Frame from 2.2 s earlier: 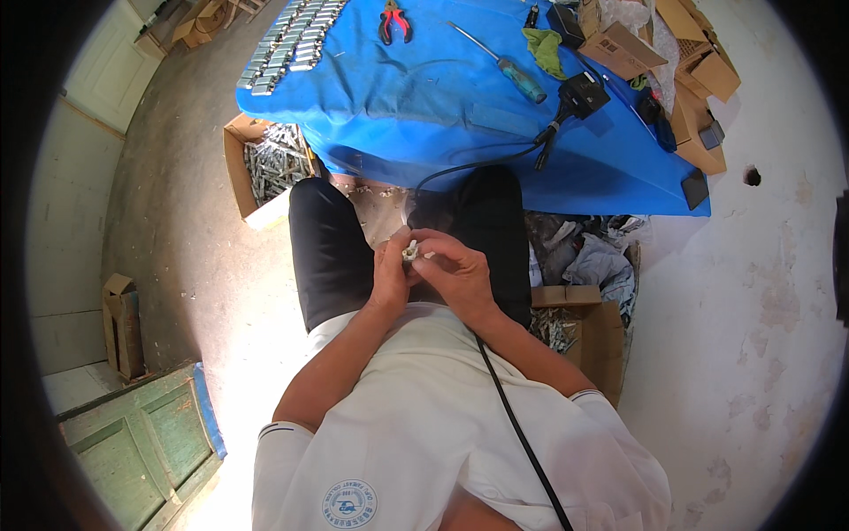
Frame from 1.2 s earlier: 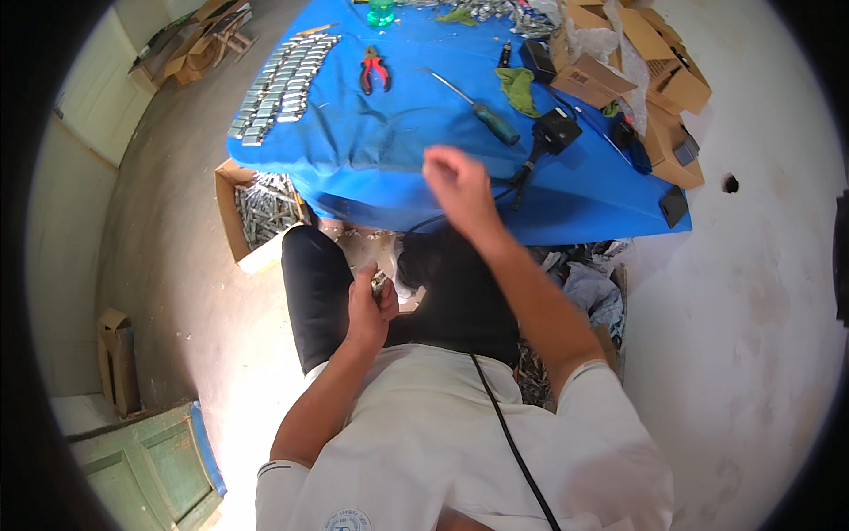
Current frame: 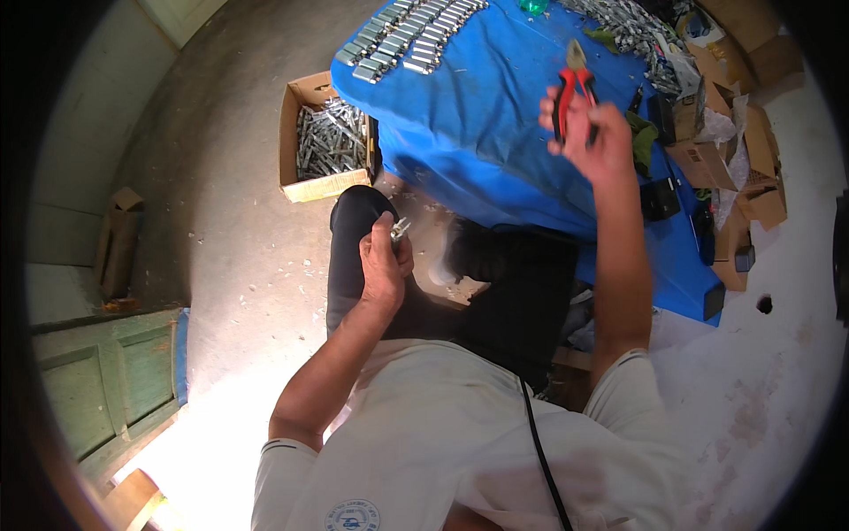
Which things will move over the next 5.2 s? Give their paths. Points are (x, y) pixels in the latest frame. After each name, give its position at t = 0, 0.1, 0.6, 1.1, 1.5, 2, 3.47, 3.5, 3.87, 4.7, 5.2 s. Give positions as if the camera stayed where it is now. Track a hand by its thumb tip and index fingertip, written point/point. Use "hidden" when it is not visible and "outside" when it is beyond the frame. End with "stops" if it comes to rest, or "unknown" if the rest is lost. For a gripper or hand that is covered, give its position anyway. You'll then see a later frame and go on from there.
red and black pliers: (576, 88) (585, 141) (489, 304) (473, 309) (472, 308) (474, 307) (475, 325) (488, 322) (495, 296) (480, 303) (483, 305)
metal cylinder part with white tip: (397, 232) (399, 233) (428, 254) (438, 263) (443, 265) (449, 265) (434, 261) (431, 259) (433, 265) (443, 270) (454, 274)
left hand: (387, 214)/(398, 247) (389, 216)/(398, 249) (414, 232)/(416, 265) (426, 241)/(426, 272) (428, 244)/(430, 277) (436, 249)/(434, 280) (438, 242)/(434, 276) (438, 242)/(433, 276) (438, 244)/(434, 280) (443, 249)/(444, 277) (449, 250)/(445, 279)
right hand: (589, 102)/(558, 94) (594, 167)/(558, 145) (489, 344)/(480, 306) (471, 348)/(468, 310) (469, 342)/(472, 305) (468, 337)/(478, 308) (473, 373)/(452, 342) (478, 368)/(459, 335) (491, 329)/(509, 285) (480, 337)/(498, 290) (478, 338)/(496, 298)

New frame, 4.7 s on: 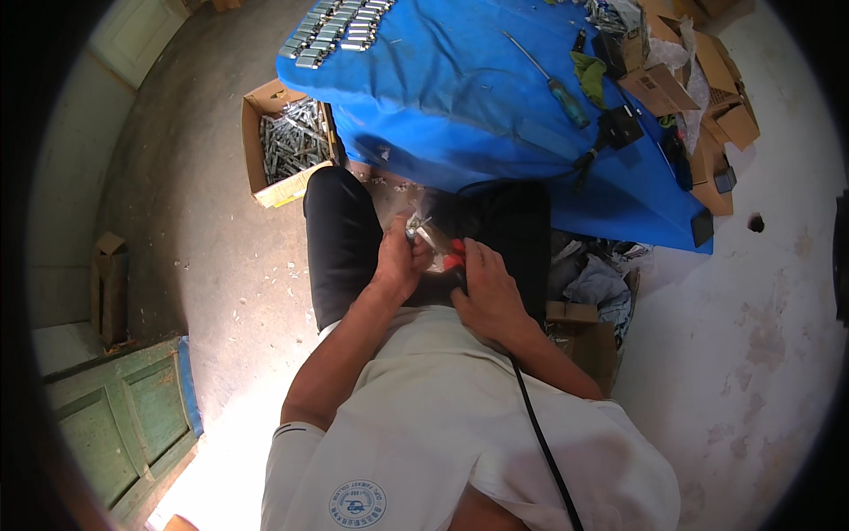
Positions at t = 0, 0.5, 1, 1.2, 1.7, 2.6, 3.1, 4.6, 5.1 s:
red and black pliers: (454, 255) (456, 257) (464, 251) (470, 250) (473, 246) (464, 254) (455, 259) (467, 251) (470, 279)
metal cylinder part with white tip: (411, 231) (423, 231) (429, 230) (432, 230) (431, 242) (402, 236) (405, 240) (414, 254) (405, 249)
left hand: (408, 210)/(413, 237) (413, 209)/(415, 239) (418, 210)/(423, 240) (422, 214)/(428, 246) (423, 225)/(422, 259) (398, 215)/(400, 253) (401, 219)/(402, 260) (411, 232)/(407, 277) (406, 230)/(401, 271)
right hand: (461, 291)/(471, 241) (459, 292)/(470, 249) (469, 283)/(476, 254) (475, 279)/(479, 255) (479, 263)/(484, 237) (474, 291)/(470, 254) (465, 296)/(470, 249) (484, 272)/(478, 236) (484, 308)/(468, 281)

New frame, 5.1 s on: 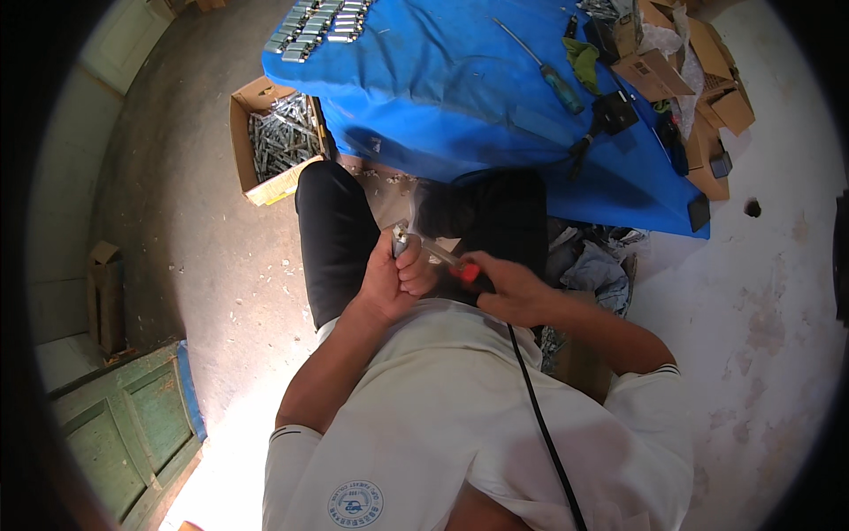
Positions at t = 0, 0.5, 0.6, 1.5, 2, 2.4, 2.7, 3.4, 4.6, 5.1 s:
red and black pliers: (467, 271) (476, 269) (475, 274) (471, 226) (473, 226) (467, 215) stops
metal cylinder part with white tip: (399, 243) (400, 247) (399, 248) (429, 258) (429, 256) (423, 247) (420, 243) stops
left hand: (399, 223)/(397, 266) (404, 229)/(394, 271) (404, 229)/(394, 271) (418, 239)/(424, 272) (420, 238)/(430, 266) (413, 234)/(424, 252) (409, 232)/(417, 250) (405, 226)/(416, 245) (402, 227)/(413, 251) (407, 228)/(423, 249)
right hand: (482, 299)/(465, 272) (475, 310)/(461, 278) (479, 307)/(466, 271) (447, 259)/(443, 255) (446, 261)/(441, 248) (440, 250)/(436, 235) (437, 245)/(434, 230) (432, 241)/(429, 228) stops

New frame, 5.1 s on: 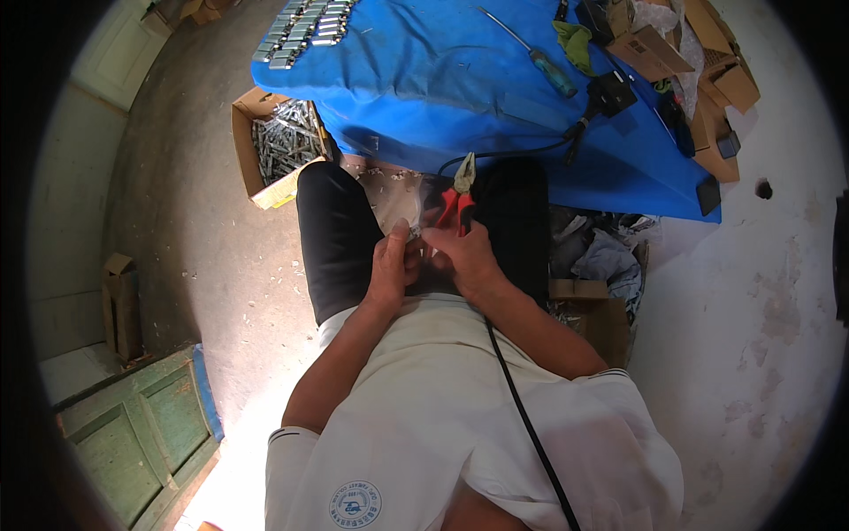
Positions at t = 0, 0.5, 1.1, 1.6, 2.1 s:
red and black pliers: (458, 202) (425, 180) (417, 183) stops
metal cylinder part with white tip: (413, 236) (399, 231) stops
left hand: (401, 223)/(419, 244) (383, 221)/(401, 249) stops
right hand: (428, 230)/(430, 224) (410, 221)/(407, 204) (401, 222)/(401, 210) stops

